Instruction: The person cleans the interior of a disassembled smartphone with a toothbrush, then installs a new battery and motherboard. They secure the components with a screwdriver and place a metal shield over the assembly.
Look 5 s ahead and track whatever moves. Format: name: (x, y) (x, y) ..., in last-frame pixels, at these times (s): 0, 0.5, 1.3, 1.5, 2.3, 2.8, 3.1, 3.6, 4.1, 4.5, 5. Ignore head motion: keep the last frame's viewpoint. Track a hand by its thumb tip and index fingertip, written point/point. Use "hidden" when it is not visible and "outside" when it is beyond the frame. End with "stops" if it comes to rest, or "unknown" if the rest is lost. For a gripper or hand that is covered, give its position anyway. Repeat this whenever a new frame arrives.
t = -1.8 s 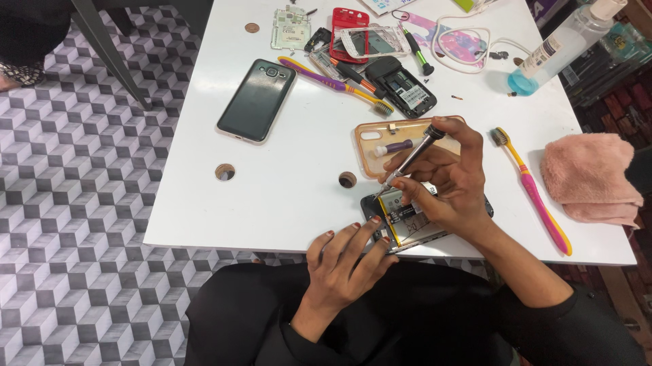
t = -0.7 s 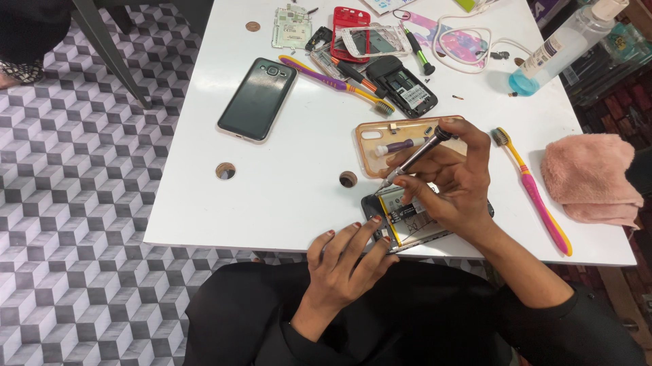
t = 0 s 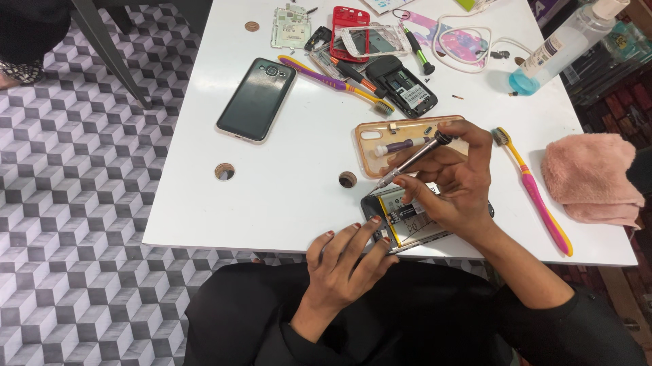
silver precision screwdriver with black cap: (412, 163) (413, 162) (411, 163) (411, 163) (388, 161) (381, 167) (385, 168) (395, 164) (390, 162) (386, 158) (439, 108)
right hand: (404, 178)/(440, 132) (403, 180)/(440, 132) (403, 179)/(440, 131) (402, 180)/(438, 131) (375, 186)/(399, 130) (381, 190)/(392, 147) (383, 191)/(400, 153) (374, 181)/(403, 140) (383, 185)/(408, 143) (381, 183)/(402, 133) (420, 119)/(471, 87)

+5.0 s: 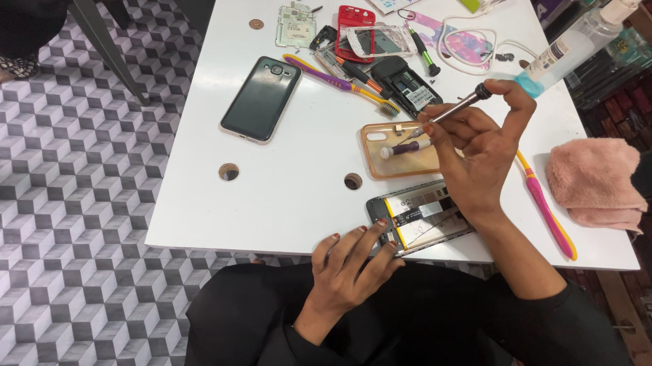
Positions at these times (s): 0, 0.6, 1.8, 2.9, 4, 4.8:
silver precision screwdriver with black cap: (448, 113) (440, 120) (431, 123) (432, 122) (437, 216) (438, 217)
right hand: (428, 124)/(483, 93) (423, 131)/(472, 104) (416, 137)/(461, 100) (419, 135)/(464, 99) (421, 237)/(465, 186) (426, 235)/(471, 183)

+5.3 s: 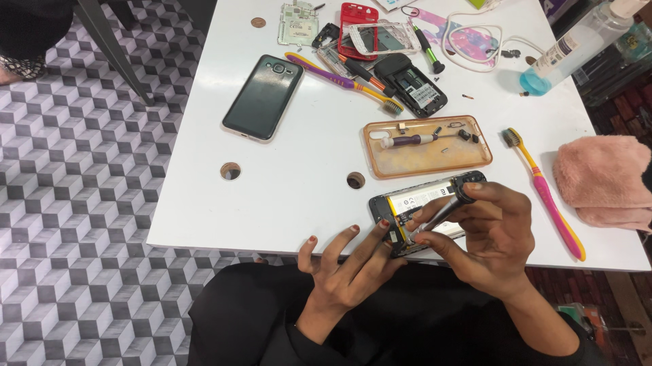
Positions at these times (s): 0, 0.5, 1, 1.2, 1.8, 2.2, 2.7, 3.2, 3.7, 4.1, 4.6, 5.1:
silver precision screwdriver with black cap: (438, 217) (439, 218) (439, 217) (443, 216) (436, 231) (423, 239) (418, 244) (415, 257) (421, 238) (435, 241) (534, 212) (570, 201)
left hand: (405, 257)/(384, 247) (404, 259)/(383, 247) (403, 261)/(390, 251) (404, 259)/(389, 252) (404, 258)/(387, 250) (404, 256)/(384, 253) (405, 256)/(382, 252) (402, 258)/(384, 244) (403, 257)/(383, 245) (402, 255)/(383, 248) (400, 258)/(388, 250) (385, 249)/(374, 255)
right hand: (424, 234)/(467, 184) (425, 235)/(470, 186) (426, 233)/(469, 184) (428, 233)/(476, 184) (420, 250)/(464, 208) (408, 252)/(448, 215) (418, 257)/(437, 230) (417, 271)/(431, 252) (397, 260)/(442, 217) (409, 250)/(469, 223) (500, 215)/(597, 204) (542, 205)/(630, 189)

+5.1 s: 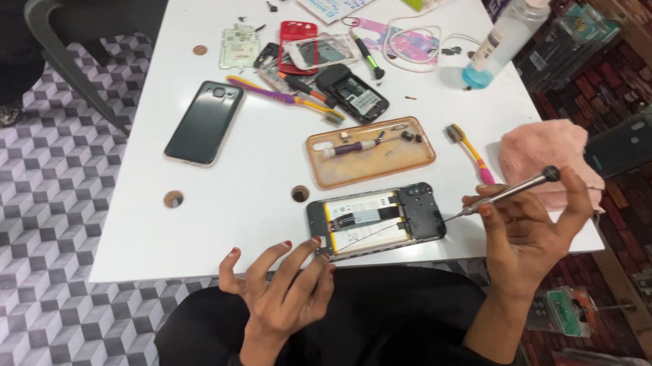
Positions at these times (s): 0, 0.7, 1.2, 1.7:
silver precision screwdriver with black cap: (506, 193) (474, 211) (472, 222) (470, 222)
left hand: (331, 258)/(320, 265) (410, 235)/(414, 213) (403, 234)/(412, 214) (401, 235)/(410, 215)
right hand: (482, 199)/(557, 177) (448, 222)/(519, 187) (448, 230)/(514, 205) (443, 232)/(508, 210)

